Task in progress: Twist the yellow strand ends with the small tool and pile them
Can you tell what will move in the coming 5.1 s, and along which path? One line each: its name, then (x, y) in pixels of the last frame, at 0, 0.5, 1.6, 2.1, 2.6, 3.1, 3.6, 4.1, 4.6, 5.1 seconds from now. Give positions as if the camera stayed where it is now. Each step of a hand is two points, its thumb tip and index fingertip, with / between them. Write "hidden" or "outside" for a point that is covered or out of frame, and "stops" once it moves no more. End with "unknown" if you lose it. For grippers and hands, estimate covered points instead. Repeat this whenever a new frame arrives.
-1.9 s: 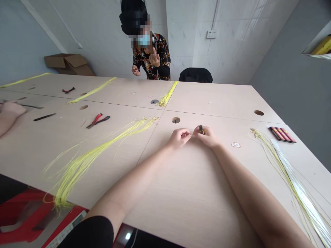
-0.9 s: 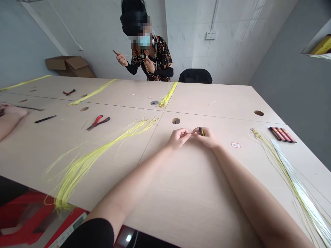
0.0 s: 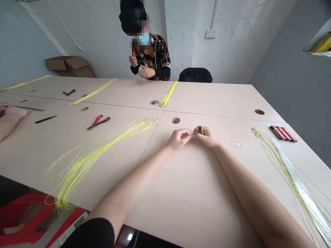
black and yellow lighter: (201, 130) (202, 129) (200, 130) (199, 130) (199, 131) (199, 132) (207, 127) (256, 131) (247, 137) (251, 135)
thin yellow strand: (192, 134) (191, 132) (213, 142) (218, 165) (222, 184) (229, 206) (205, 129) (203, 128) (204, 133) (206, 134)
left hand: (192, 136)/(189, 139) (191, 132)/(188, 136) (206, 144)/(212, 145) (207, 154)/(209, 166) (209, 166)/(209, 182) (206, 178)/(217, 200) (202, 136)/(205, 142) (203, 139)/(197, 152) (204, 145)/(197, 156) (203, 145)/(197, 157)
right hand: (195, 134)/(194, 135) (194, 133)/(194, 135) (194, 134)/(194, 135) (194, 134)/(192, 136) (194, 135)/(193, 136) (194, 135)/(192, 137) (198, 127)/(197, 130) (216, 132)/(210, 133) (207, 135)/(206, 139) (214, 129)/(210, 136)

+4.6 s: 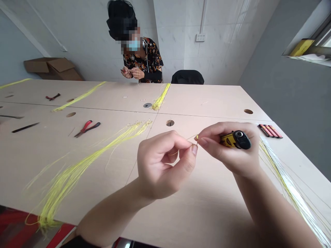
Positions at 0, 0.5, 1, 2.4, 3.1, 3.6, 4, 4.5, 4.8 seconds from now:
black and yellow lighter: (235, 141) (239, 139) (232, 170) (197, 132) (188, 143) stops
thin yellow strand: (196, 138) (197, 138) (191, 133) (185, 121) (184, 132) (186, 134) stops
left hand: (197, 149)/(190, 161) (195, 150)/(190, 162) (191, 146)/(186, 160) (185, 125)/(182, 134) (184, 133)/(182, 139) (185, 137)/(183, 141) stops
right hand: (199, 140)/(198, 144) (205, 134)/(202, 141) (201, 146)/(193, 136) (196, 126)/(195, 139) (185, 137)/(186, 149) (186, 138)/(188, 149) stops

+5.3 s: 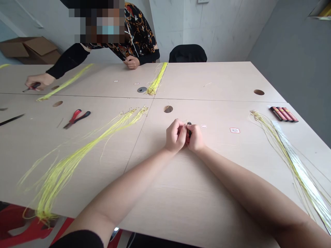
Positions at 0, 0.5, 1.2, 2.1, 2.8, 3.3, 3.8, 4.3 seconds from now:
black and yellow lighter: (189, 130) (191, 129) (198, 124) stops
right hand: (184, 125)/(190, 136) (189, 121)/(191, 135) (187, 120)/(187, 126) (187, 119)/(187, 122) stops

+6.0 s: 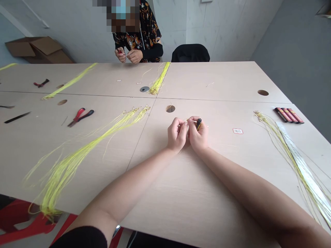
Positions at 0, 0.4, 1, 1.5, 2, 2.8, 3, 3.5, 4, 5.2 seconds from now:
black and yellow lighter: (199, 124) (199, 125) (198, 127) (197, 126) (202, 122) (201, 125) (201, 124) (202, 123) (201, 124) (208, 119)
thin yellow strand: (187, 122) (185, 121) (185, 122) (184, 122) (187, 122) (188, 123) (188, 122) (188, 121) (187, 122) (187, 139)
left hand: (188, 123)/(183, 129) (184, 122)/(180, 129) (183, 122)/(179, 129) (183, 122)/(179, 129) (186, 122)/(182, 129) (187, 124)/(185, 130) (186, 124)/(184, 130) (186, 123)/(183, 129) (186, 122)/(183, 129) (212, 171)/(214, 177)
right hand: (188, 119)/(189, 123) (187, 122)/(188, 123) (186, 124)/(186, 123) (185, 124)/(186, 124) (191, 121)/(190, 123) (190, 122)/(189, 126) (190, 122)/(189, 126) (192, 122)/(190, 124) (188, 120)/(189, 123) (198, 113)/(199, 118)

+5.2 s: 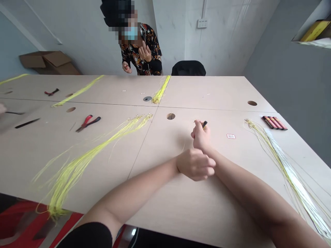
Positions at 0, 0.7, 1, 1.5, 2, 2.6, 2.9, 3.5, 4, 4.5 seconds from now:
black and yellow lighter: (204, 125) (266, 90) hidden hidden hidden (254, 124) (250, 120) (204, 123) (199, 124) (197, 125)
thin yellow strand: (186, 143) (215, 118) hidden hidden hidden (265, 146) hidden hidden hidden hidden
left hand: (208, 170)/(209, 174) (205, 168)/(207, 172) (206, 168)/(207, 169) (203, 159)/(205, 163) (201, 157)/(204, 162) (196, 147)/(198, 151) (196, 148)/(198, 151) (192, 140)/(195, 139) (144, 120)/(149, 117) (147, 121)/(150, 121)
right hand: (195, 120)/(196, 124) (245, 86)/(247, 101) unknown

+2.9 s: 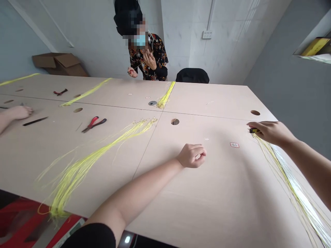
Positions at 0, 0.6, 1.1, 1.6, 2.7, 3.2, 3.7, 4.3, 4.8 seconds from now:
black and yellow lighter: (254, 130) (209, 131) (204, 132) (201, 132) (200, 133) (209, 133) (200, 137) stops
left hand: (201, 155)/(202, 159) (197, 147)/(199, 146) (149, 124)/(154, 122) (152, 126)/(155, 126) (155, 124)/(157, 126) (182, 136)/(186, 139) (186, 139)/(187, 141) stops
right hand: (251, 128)/(248, 128) (200, 131)/(199, 131) (196, 135)/(194, 135) (196, 136)/(192, 136) (195, 137)/(192, 137) (196, 135)/(195, 137) (191, 141)/(190, 144) (190, 143)/(192, 146) (190, 143)/(190, 144)

